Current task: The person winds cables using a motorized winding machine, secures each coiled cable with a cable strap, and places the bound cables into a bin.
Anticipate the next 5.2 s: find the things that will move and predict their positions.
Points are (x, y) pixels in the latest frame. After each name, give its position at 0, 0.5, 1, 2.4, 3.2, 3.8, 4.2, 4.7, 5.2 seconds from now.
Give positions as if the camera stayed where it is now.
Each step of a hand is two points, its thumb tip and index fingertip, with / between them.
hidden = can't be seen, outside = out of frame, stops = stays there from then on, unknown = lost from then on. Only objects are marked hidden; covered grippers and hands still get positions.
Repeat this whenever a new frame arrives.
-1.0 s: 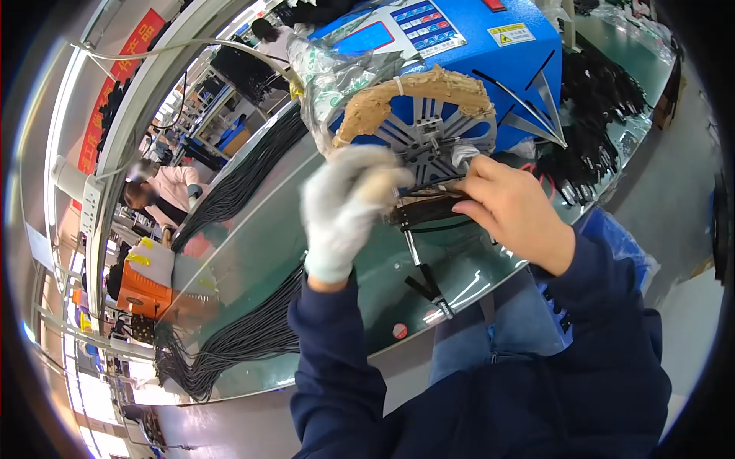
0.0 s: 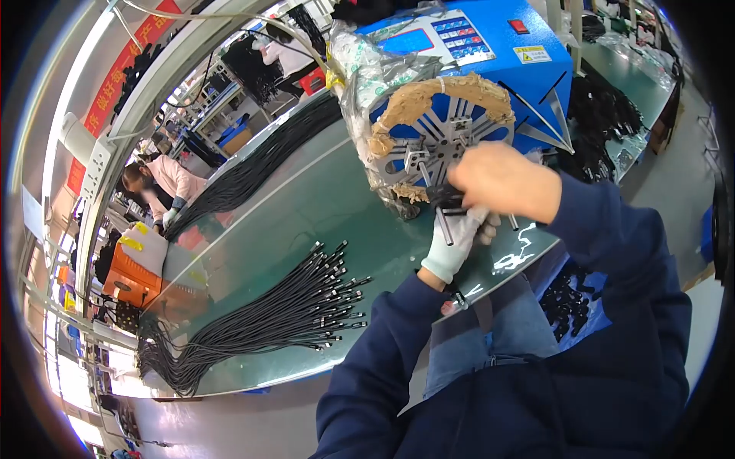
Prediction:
coiled black cable: (448, 199) (492, 302) (512, 300) (538, 310) (528, 285) (559, 327) hidden hidden hidden
black cable strap: (447, 275) (447, 275) (447, 275) (447, 275) (447, 275) (447, 275) (447, 275) (490, 302) (541, 335)
left hand: (493, 209)/(494, 212) (525, 326)/(519, 326) (537, 334)/(523, 341) (524, 352)/(524, 353) (518, 314)/(506, 277) (561, 346)/(561, 311) (440, 304)/(447, 283) (438, 308)/(441, 284) (459, 301)/(447, 269)
right hand: (478, 206)/(469, 182) (504, 322)/(514, 297) (532, 285)/(531, 280) (545, 334)/(545, 318) (509, 318)/(534, 308) (600, 276)/(593, 317) (512, 276)/(508, 269) (435, 266)/(436, 257) (528, 309)/(527, 302)

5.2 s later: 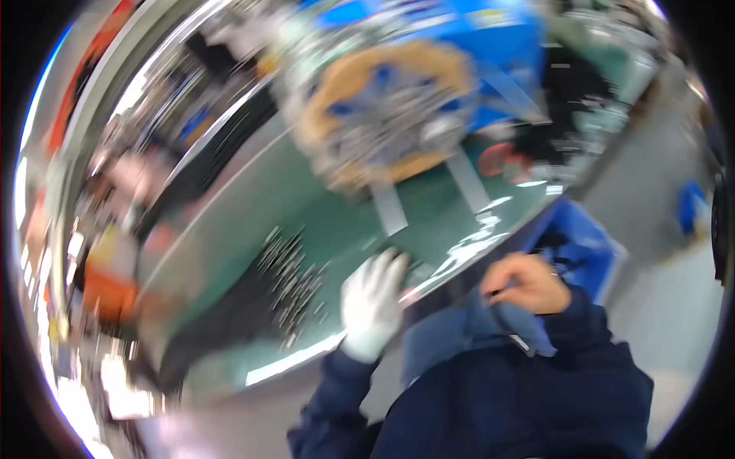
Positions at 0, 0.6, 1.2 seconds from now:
black cable strap: (509, 326) (470, 306) (458, 266)
left hand: (417, 291)/(401, 257) (261, 286)/(258, 281) (421, 277)/(417, 267)
right hand: (492, 299)/(490, 291) (471, 285)/(469, 273) (471, 251)/(463, 232)

